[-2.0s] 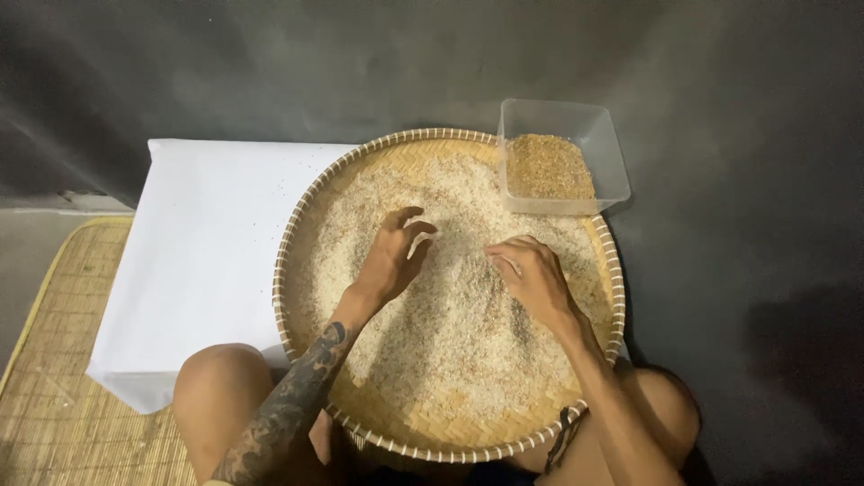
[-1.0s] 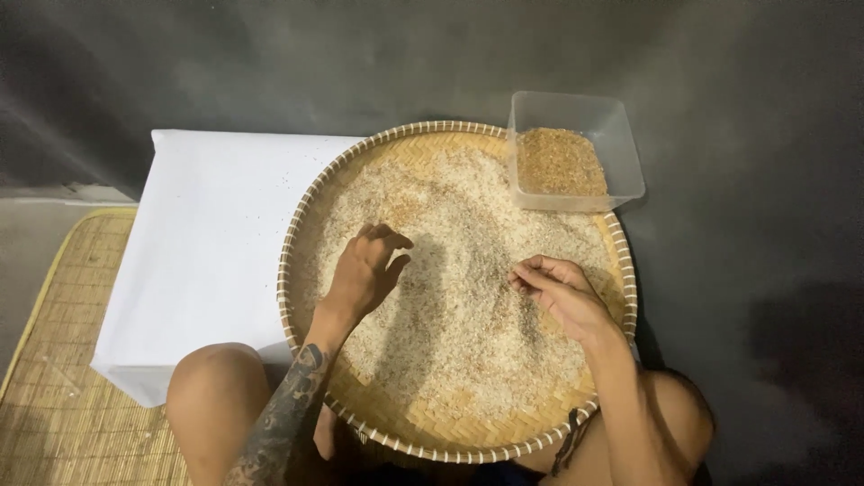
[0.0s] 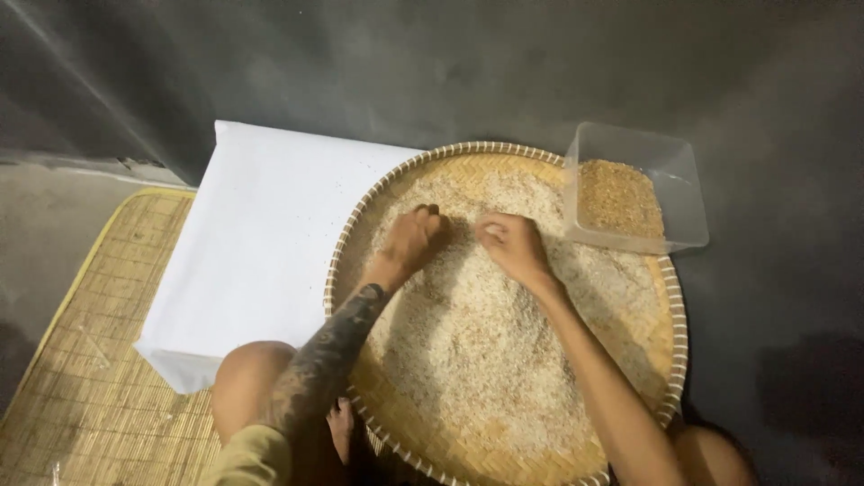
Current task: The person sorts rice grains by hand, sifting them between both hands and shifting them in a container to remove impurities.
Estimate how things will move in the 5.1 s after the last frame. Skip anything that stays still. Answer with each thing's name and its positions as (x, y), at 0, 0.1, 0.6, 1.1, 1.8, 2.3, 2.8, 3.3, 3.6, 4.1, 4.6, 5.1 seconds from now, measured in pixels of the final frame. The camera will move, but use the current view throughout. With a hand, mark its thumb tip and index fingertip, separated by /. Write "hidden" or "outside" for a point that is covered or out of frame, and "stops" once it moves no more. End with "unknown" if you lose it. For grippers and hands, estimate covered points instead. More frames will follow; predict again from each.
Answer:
left hand: (434, 234)/(433, 234) (443, 235)/(437, 237) (427, 225)/(424, 223) (438, 233)/(436, 236) (445, 227)/(441, 229) (424, 221)/(419, 216) (444, 212)/(443, 216) (448, 207)/(450, 207) (434, 230)/(428, 231) (432, 209)/(429, 212) (438, 207)/(437, 212) (428, 220)/(431, 220)
right hand: (480, 238)/(474, 231) (466, 234)/(457, 228) (464, 221)/(458, 216) (474, 235)/(464, 230) (489, 208)/(487, 211) (469, 234)/(463, 235) (470, 204)/(467, 205) (467, 215)/(455, 213) (465, 236)/(460, 232) (472, 227)/(463, 218) (471, 201)/(469, 206) (455, 237)/(450, 236)

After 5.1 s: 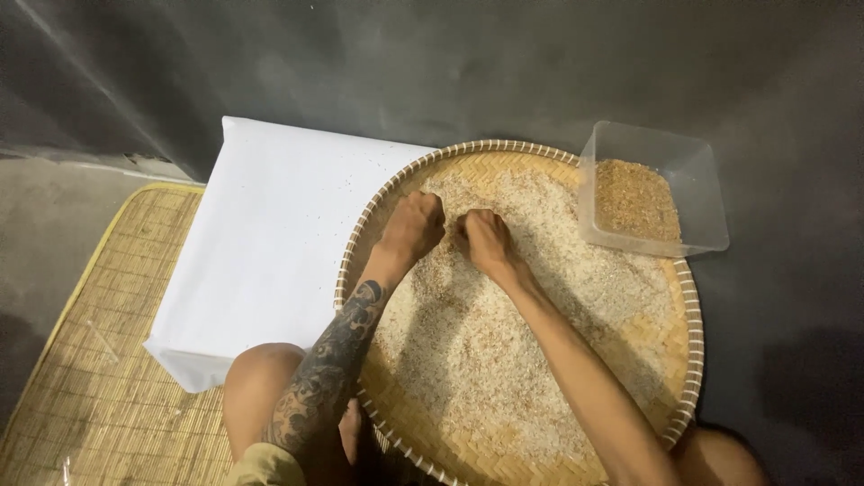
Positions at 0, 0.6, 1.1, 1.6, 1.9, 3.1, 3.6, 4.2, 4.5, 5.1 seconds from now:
left hand: (437, 223)/(439, 223) (438, 230)/(434, 231) (445, 276)/(437, 278) (456, 287)/(450, 291) (433, 271)/(427, 276) (462, 253)/(463, 255) (442, 276)/(438, 278) (433, 267)/(436, 264) (426, 279)/(426, 282) (427, 246)/(429, 250)
right hand: (464, 240)/(459, 239) (467, 277)/(453, 269) (475, 292)/(472, 290) (476, 293)/(472, 295) (483, 294)/(470, 294) (477, 254)/(467, 268) (474, 295)/(472, 298) (499, 261)/(490, 259) (503, 255)/(492, 256) (456, 289)/(451, 287)

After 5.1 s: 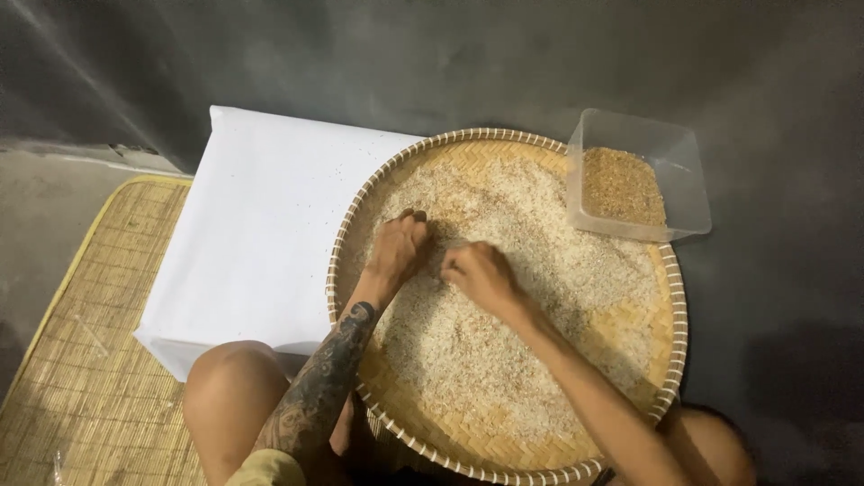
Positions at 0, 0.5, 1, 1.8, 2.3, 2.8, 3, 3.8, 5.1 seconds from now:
left hand: (419, 235)/(422, 240) (422, 238)/(419, 240) (428, 221)/(425, 227) (434, 222)/(436, 222) (421, 218)/(418, 222) (443, 214)/(445, 213) (454, 213)/(455, 213) (434, 217)/(436, 213) (458, 215)/(463, 213)
right hand: (449, 278)/(445, 276) (457, 229)/(455, 230) (472, 221)/(462, 219) (492, 207)/(490, 206) (478, 222)/(474, 228) (482, 210)/(476, 208) (485, 212)/(480, 211) (465, 233)/(457, 222) (481, 219)/(475, 218)

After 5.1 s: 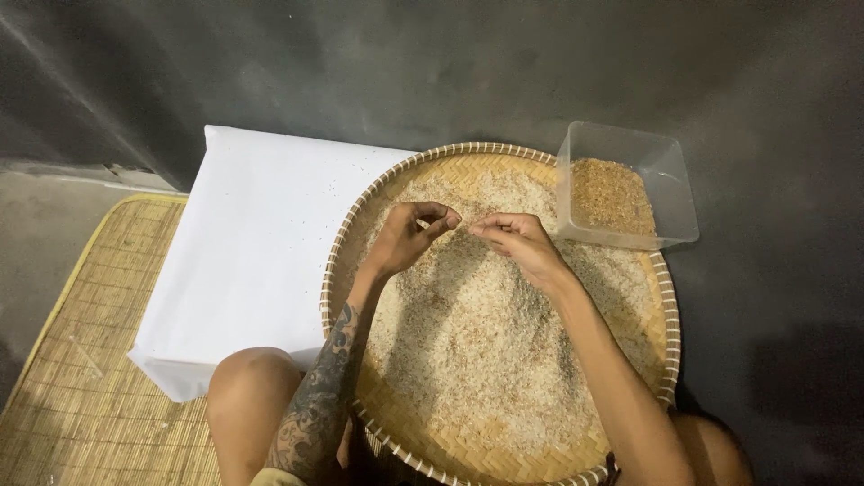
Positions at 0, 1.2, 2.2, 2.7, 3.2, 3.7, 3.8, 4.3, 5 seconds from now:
left hand: (454, 224)/(458, 223) (499, 268)/(502, 266) (520, 303)/(513, 246) (577, 335)/(568, 282) (460, 276)/(450, 243) (461, 245)/(446, 215) (436, 234)/(431, 214) (433, 226)/(451, 219) (479, 242)/(526, 224)
right hand: (476, 228)/(470, 227) (521, 259)/(507, 269) (680, 304)/(686, 300) unknown

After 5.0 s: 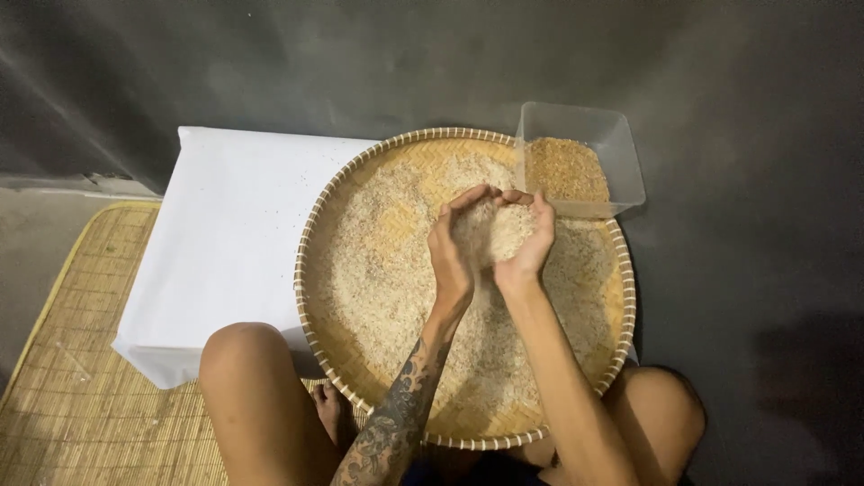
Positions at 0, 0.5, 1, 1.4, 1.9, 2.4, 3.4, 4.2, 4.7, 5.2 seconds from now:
round woven bamboo tray of rice: (464, 288) (464, 288) (464, 288) (464, 288) (468, 290) (462, 289) (471, 292) (476, 293) stops
left hand: (439, 204)/(481, 187) (473, 231)/(500, 240) (441, 247)/(440, 233) (392, 174)/(379, 150) (325, 198)/(326, 190) (311, 208)/(322, 177) (321, 208)/(320, 194) (325, 249)/(307, 227) (316, 250)/(316, 229) (319, 272)/(314, 241)
right hand: (546, 192)/(508, 192) (528, 213)/(503, 226) (506, 259)/(499, 255) (561, 213)/(558, 188) (565, 196)/(565, 197) (567, 196)/(561, 199) (567, 196)/(561, 196) (578, 200)/(571, 195) (583, 201)/(579, 197) (581, 208)/(575, 197)

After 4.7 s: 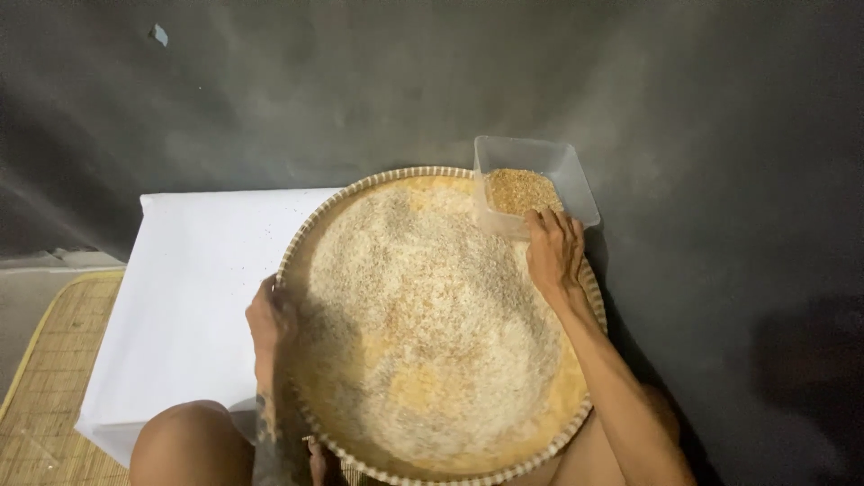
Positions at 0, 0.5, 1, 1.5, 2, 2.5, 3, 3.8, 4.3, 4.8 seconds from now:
round woven bamboo tray of rice: (441, 327) (438, 331) (443, 335) (431, 325) (431, 323) (429, 324) (426, 319) (413, 314) stops
left hand: (280, 298)/(280, 276) (284, 319)/(278, 289) (255, 312)/(275, 304) (275, 242)/(283, 239) (266, 263)/(266, 265) (283, 222)/(291, 218) (273, 239)/(269, 236) (321, 260)/(311, 240) (367, 321)/(365, 322) (371, 306)/(372, 309)
right hand: (533, 227)/(528, 223) (534, 233)/(527, 223) (530, 227)/(527, 225) (530, 228)/(526, 224) (534, 232)/(522, 224) (542, 235)/(534, 230) (541, 239)/(533, 233) (514, 240)/(522, 211) (397, 346)/(399, 344) (409, 331)/(411, 329)

